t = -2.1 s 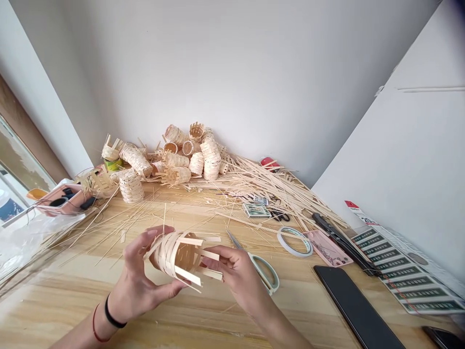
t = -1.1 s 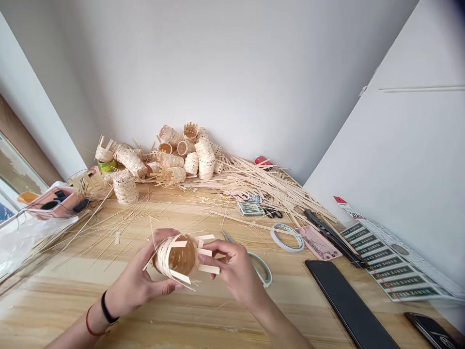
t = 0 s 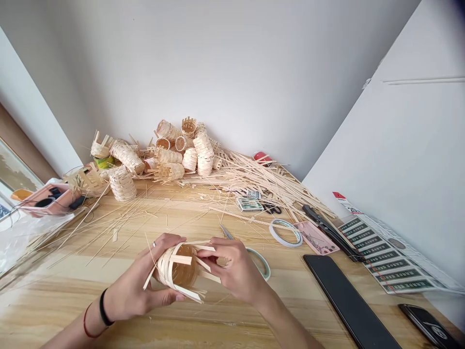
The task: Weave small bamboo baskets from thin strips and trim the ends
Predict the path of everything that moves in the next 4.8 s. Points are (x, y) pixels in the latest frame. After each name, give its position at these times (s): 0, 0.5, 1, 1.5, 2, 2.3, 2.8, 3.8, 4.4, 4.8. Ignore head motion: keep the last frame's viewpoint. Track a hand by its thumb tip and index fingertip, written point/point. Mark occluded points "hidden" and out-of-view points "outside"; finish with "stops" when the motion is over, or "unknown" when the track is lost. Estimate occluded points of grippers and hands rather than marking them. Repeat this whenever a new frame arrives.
partly woven bamboo basket: (179, 268) (178, 268) (172, 256) (174, 258) (176, 268) stops
left hand: (182, 294)/(187, 244) (182, 294)/(187, 244) (174, 281)/(175, 231) (176, 283)/(179, 235) (179, 292)/(186, 245) (180, 292)/(188, 247) (181, 289)/(186, 246) (178, 287)/(186, 247) (179, 287)/(186, 247) (178, 282)/(186, 245)
right hand: (198, 256)/(191, 260) (195, 251)/(193, 254) (203, 241)/(200, 244) (196, 256)/(203, 266) (198, 263)/(210, 269) (194, 267)/(210, 270) (190, 266)/(207, 272) (190, 264)/(191, 264) (189, 266)/(189, 267) (184, 262)/(180, 256)

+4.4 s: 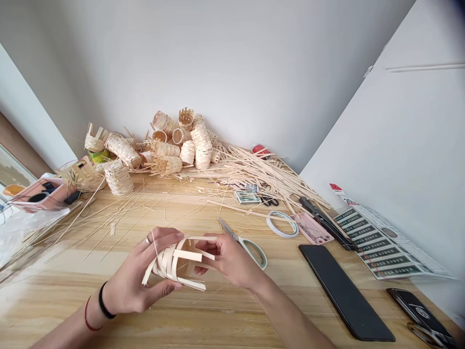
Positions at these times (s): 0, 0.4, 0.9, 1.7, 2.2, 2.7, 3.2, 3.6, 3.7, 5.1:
partly woven bamboo basket: (174, 262) (174, 259) (173, 256) (169, 238) (173, 235) (173, 238) (172, 240) (171, 241) (170, 243) (170, 247)
left hand: (177, 278)/(184, 239) (176, 273)/(183, 237) (176, 270)/(182, 236) (172, 256)/(163, 220) (174, 251)/(167, 220) (177, 254)/(171, 221) (179, 257)/(178, 229) (181, 258)/(178, 227) (181, 259)/(179, 229) (181, 265)/(174, 236)
right hand: (187, 257)/(187, 259) (182, 254)/(177, 248) (184, 250)/(185, 243) (185, 256)/(187, 236) (189, 244)/(189, 233) (186, 247)/(187, 234) (186, 250)/(187, 237) (187, 251)/(186, 240) (187, 251)/(185, 240) (191, 246)/(191, 251)

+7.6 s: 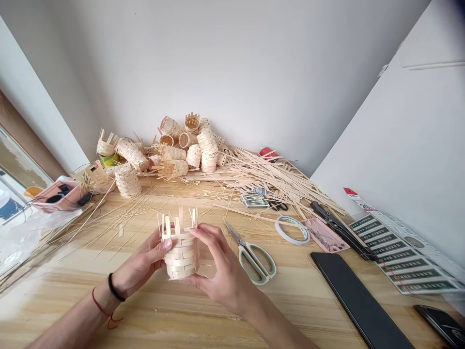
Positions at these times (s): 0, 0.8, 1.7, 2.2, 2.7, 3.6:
partly woven bamboo basket: (181, 252) (188, 242) stops
left hand: (173, 236)/(183, 226) (175, 251)/(185, 223) (174, 255)/(183, 225) (173, 252)/(183, 225) (173, 253)/(186, 224) (175, 251)/(185, 226)
right hand: (186, 274)/(190, 229) (194, 259)/(196, 225) (196, 262)/(198, 225) (196, 258)/(198, 226) (195, 257)/(192, 223) (198, 257)/(192, 229)

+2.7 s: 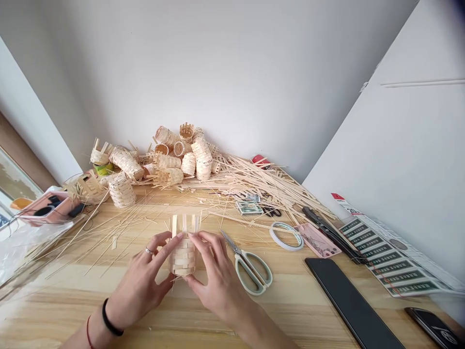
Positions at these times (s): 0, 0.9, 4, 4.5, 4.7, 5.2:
partly woven bamboo basket: (183, 252) (184, 255) hidden hidden hidden (176, 239)
thin flat bamboo strip: hidden hidden hidden (243, 156) (244, 148) (233, 177)
right hand: (191, 269)/(187, 234) (194, 269)/(188, 240) (254, 175)/(257, 173) (237, 140)/(240, 138) (239, 110)/(240, 111) (239, 124)/(253, 120)

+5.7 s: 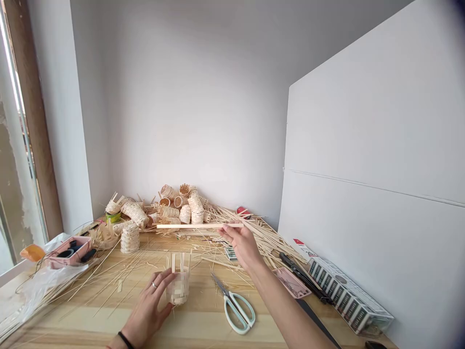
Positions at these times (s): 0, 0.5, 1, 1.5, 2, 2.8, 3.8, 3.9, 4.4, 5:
partly woven bamboo basket: (178, 284) (187, 280) (185, 279) (187, 283) (190, 285) (190, 285) (188, 289) (189, 289) (187, 286) (190, 283)
thin flat bamboo strip: (200, 226) (187, 256) (192, 252) (191, 257) (196, 245) (189, 250) (192, 247) (193, 243) (187, 249) (178, 252)
left hand: (165, 297)/(177, 275) (176, 289)/(195, 270) (174, 286)/(194, 274) (181, 292)/(200, 282) (181, 294)/(200, 288) (176, 298)/(200, 292) (173, 299)/(194, 288) (175, 300)/(196, 290) (176, 299)/(197, 290) (184, 298)/(193, 287)
right hand: (223, 224)/(228, 225) (213, 257)/(220, 266) (205, 280)/(210, 290) (198, 291)/(202, 296) (202, 281)/(204, 294) (203, 280)/(205, 292) (207, 277)/(208, 286) (211, 274)/(212, 282) stops

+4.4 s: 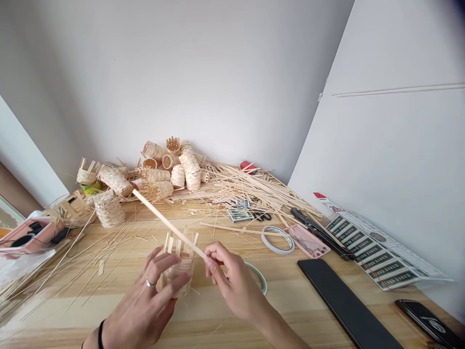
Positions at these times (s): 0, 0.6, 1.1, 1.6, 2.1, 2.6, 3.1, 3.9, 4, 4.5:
partly woven bamboo basket: (177, 269) (178, 272) (175, 276) (169, 274) (173, 272) (165, 265) (159, 258) (154, 258) (155, 258) (175, 277)
thin flat bamboo strip: (171, 226) (157, 233) (176, 260) (174, 267) (162, 257) (165, 244) (167, 242) (167, 252) (169, 253) (188, 261)
left hand: (163, 287)/(189, 275) (170, 291)/(182, 278) (163, 284)/(171, 291) (175, 279)/(171, 261) (176, 283)/(180, 259) (171, 275)/(164, 248) (166, 264)/(156, 237) (159, 259)/(162, 233) (160, 261)/(165, 235) (170, 284)/(183, 257)
right hand: (204, 255)/(206, 267) (206, 260)/(207, 271) (211, 256)/(206, 264) (207, 259)/(204, 269) (210, 254)/(207, 262) (210, 252)/(210, 261) (206, 258)/(209, 270) (199, 269)/(201, 282) (200, 267)/(200, 281) (215, 249)/(212, 252)

